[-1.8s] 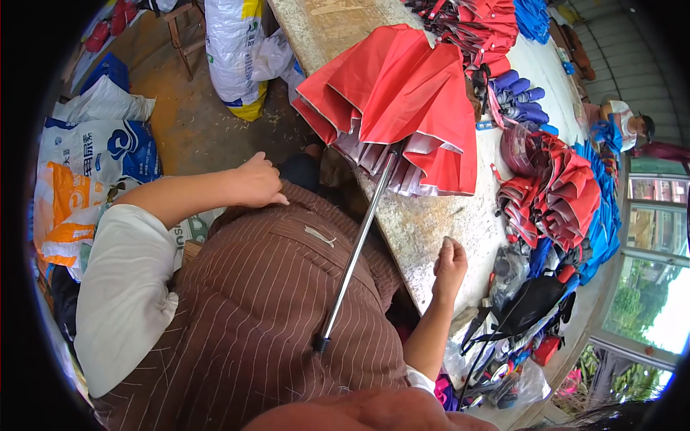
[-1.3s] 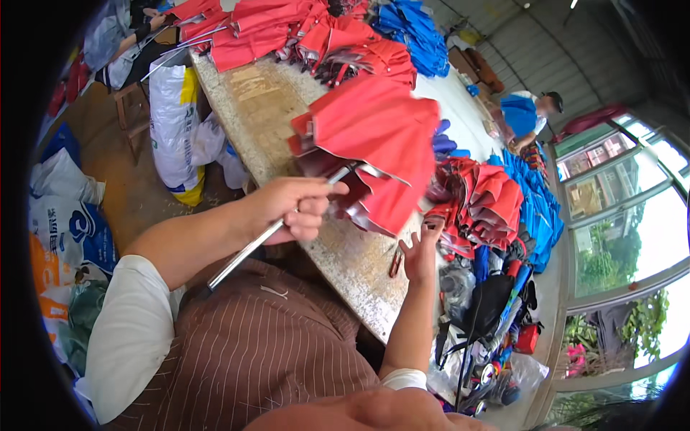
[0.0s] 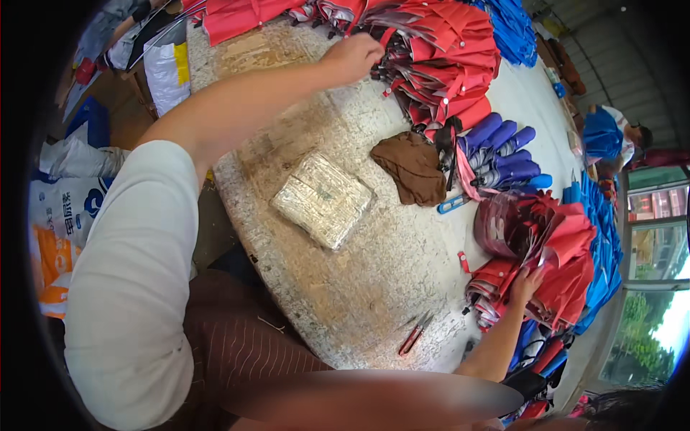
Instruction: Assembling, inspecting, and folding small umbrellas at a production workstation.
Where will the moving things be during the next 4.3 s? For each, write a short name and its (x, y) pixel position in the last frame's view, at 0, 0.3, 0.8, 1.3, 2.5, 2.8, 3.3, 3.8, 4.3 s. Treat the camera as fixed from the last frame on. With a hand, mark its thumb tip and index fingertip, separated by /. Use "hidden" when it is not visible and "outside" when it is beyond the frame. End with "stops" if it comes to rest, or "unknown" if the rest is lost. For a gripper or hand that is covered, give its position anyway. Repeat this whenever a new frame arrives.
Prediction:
red folding umbrella with silver lining: (555, 250) (557, 253) (549, 247) (576, 245) hidden hidden hidden hidden (311, 268)
left hand: (382, 59)/(378, 57) (421, 64)/(411, 56) (451, 265)/(429, 272) (233, 295)/(232, 297) (228, 394)/(230, 396) (223, 391)/(226, 392) (236, 419)/(240, 419) (198, 427)/(210, 429) (237, 402)/(255, 407)
right hand: (532, 271)/(544, 268) (515, 276)/(524, 276) (529, 268)/(522, 234) (528, 307)/(545, 262) unknown

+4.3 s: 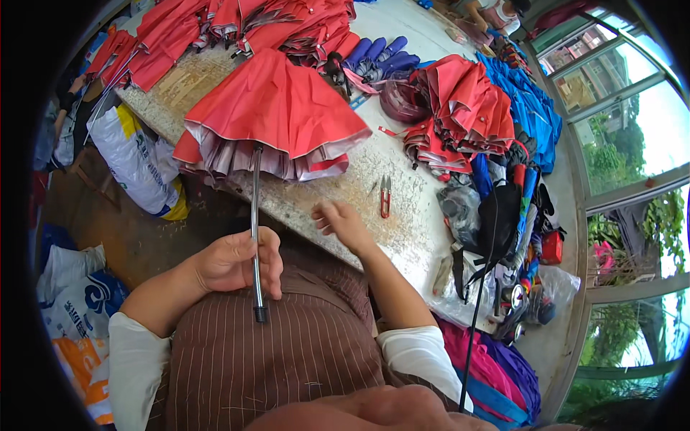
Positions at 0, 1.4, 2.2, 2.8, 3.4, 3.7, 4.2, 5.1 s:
red folding umbrella with silver lining: (272, 124) (267, 149) (274, 140) (275, 138) (276, 137) (277, 134) (278, 131) (276, 137)
red-handled thread snips: (385, 197) (343, 222) (317, 234) (309, 224) hidden hidden hidden (312, 220)
left hand: (257, 242)/(273, 247) (270, 203)/(280, 199) (290, 171)/(289, 181) (298, 164)/(294, 175) (303, 156)/(298, 172) (307, 150)/(297, 171) (308, 160)/(300, 170) (312, 159)/(307, 165)
right hand: (323, 202)/(317, 211) (351, 222)/(336, 220) (322, 241)/(313, 235) (308, 220)/(301, 221) (313, 223)/(306, 223) stops

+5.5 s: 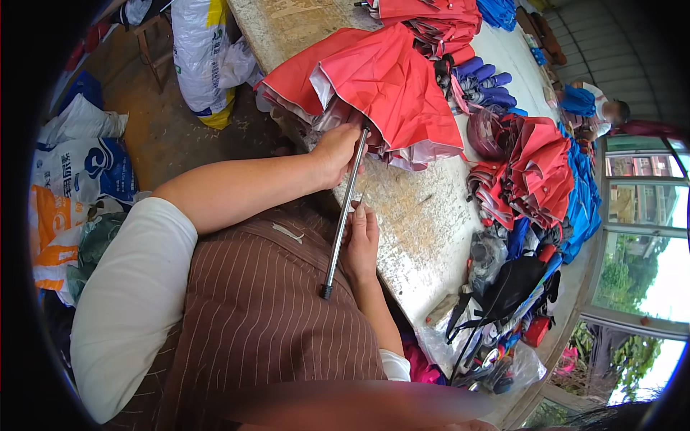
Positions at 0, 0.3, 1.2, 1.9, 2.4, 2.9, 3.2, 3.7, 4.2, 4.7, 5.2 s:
red folding umbrella with silver lining: (367, 102) (370, 103) (400, 67) (384, 73) (381, 72) (385, 74) (383, 79) (386, 66) (387, 67) (389, 74) (396, 68)
red-handled thread snips: (360, 205) (369, 205) (440, 134) (412, 161) (396, 182) (429, 153) (424, 182) (434, 158) (429, 191) (437, 175) (454, 156)
left hand: (369, 130)/(371, 138) (374, 122)/(382, 133) (377, 146)/(388, 152) (366, 120)/(379, 132) (359, 121)/(373, 134) (362, 124)/(377, 137) (358, 129)/(376, 141) (360, 127)/(375, 141) (357, 134)/(372, 145) (358, 139)/(374, 150) (360, 146)/(373, 156)
right hand: (362, 208)/(352, 205) (371, 208)/(360, 204) (439, 129)/(430, 132) (416, 169)/(407, 157) (422, 177)/(399, 164) (432, 158)/(425, 143) (431, 185)/(419, 159) (438, 163)/(429, 150) (436, 193)/(421, 181) (443, 182)/(427, 170) (454, 179)/(434, 165)

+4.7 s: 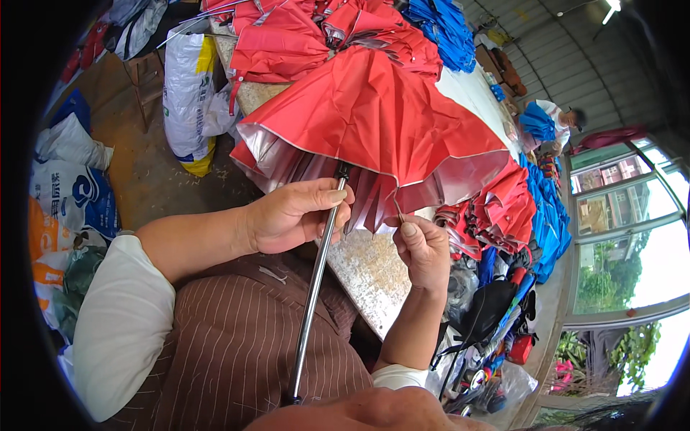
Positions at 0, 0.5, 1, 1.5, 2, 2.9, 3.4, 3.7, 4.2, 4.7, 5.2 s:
red folding umbrella with silver lining: (361, 138) (366, 133) (367, 133) (382, 128) (336, 140) (314, 156) stops
red-handled thread snips: (401, 215) (413, 199) (408, 196) (482, 220) (356, 268) (341, 228) (339, 226) (327, 235) (324, 237) (345, 244) (356, 258)
left hand: (338, 190)/(351, 199) (340, 196)/(351, 204) (340, 194)/(352, 200) (340, 189)/(355, 199) (310, 193)/(327, 202) (303, 220)/(311, 221) stops
right hand: (406, 220)/(394, 213) (415, 217)/(399, 208) (412, 207)/(397, 203) (467, 220)/(446, 204) (353, 277)/(354, 267) (341, 231)/(328, 231) (341, 230)/(323, 231) (333, 238)/(315, 239) (327, 241)/(312, 243) (349, 246)/(331, 246) (366, 260)/(344, 257)

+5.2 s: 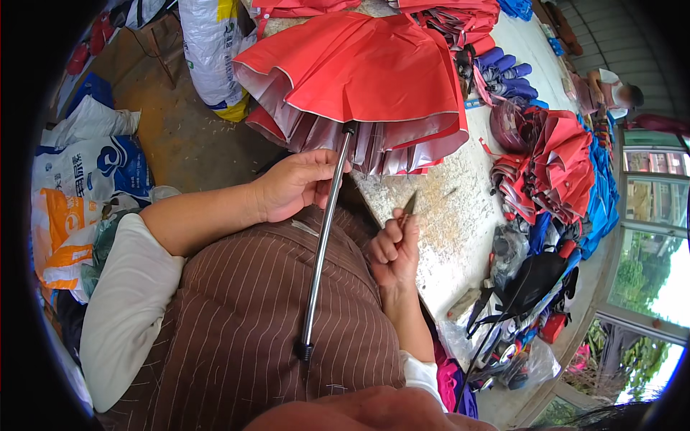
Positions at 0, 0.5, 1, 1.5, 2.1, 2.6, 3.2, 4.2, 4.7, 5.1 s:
red folding umbrella with silver lining: (354, 95) (355, 96) (355, 94) (403, 63) (322, 87) (319, 83) (400, 121) (372, 97) stops
red-handled thread snips: (406, 213) (400, 185) (393, 198) (430, 179) (404, 186) (388, 190) (404, 219) (411, 195) (426, 186) (409, 182)
left hand: (334, 163)/(344, 169) (324, 141)/(353, 168) (334, 152)/(355, 167) (341, 149)/(379, 146) (309, 135)/(337, 145) (333, 130)/(351, 135) (383, 168)/(392, 174) (351, 155)/(370, 158) stops
right hand: (417, 216)/(392, 211) (413, 188)/(389, 183) (406, 203)/(381, 199) (445, 191)/(415, 183) unknown

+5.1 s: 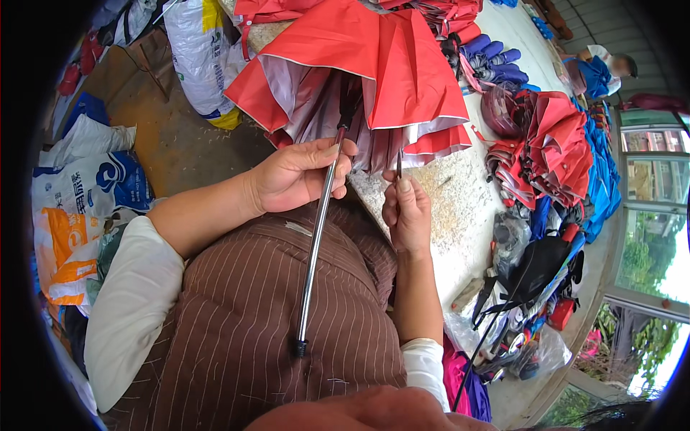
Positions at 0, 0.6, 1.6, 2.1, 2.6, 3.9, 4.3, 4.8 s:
red folding umbrella with silver lining: (351, 88) (356, 66) (347, 76) (343, 77) (339, 77) (339, 77) (345, 77) (352, 87)
red-handled thread snips: (399, 172) (401, 190) (403, 171) (393, 189) (406, 189) (390, 192) (378, 177) (391, 189)
left hand: (333, 147)/(357, 150) (334, 116)/(365, 121) (334, 128)/(362, 131) (330, 129)/(361, 130) (328, 130)/(359, 132) (323, 130)/(356, 132) (325, 129)/(360, 131) (342, 130)/(372, 135)
right hand: (402, 177)/(384, 178) (407, 195)/(388, 195) (416, 176)/(388, 175) (406, 194)/(381, 191) (418, 189)/(393, 187) (404, 194)/(386, 197) (390, 182)/(375, 187) (400, 191)/(379, 194)

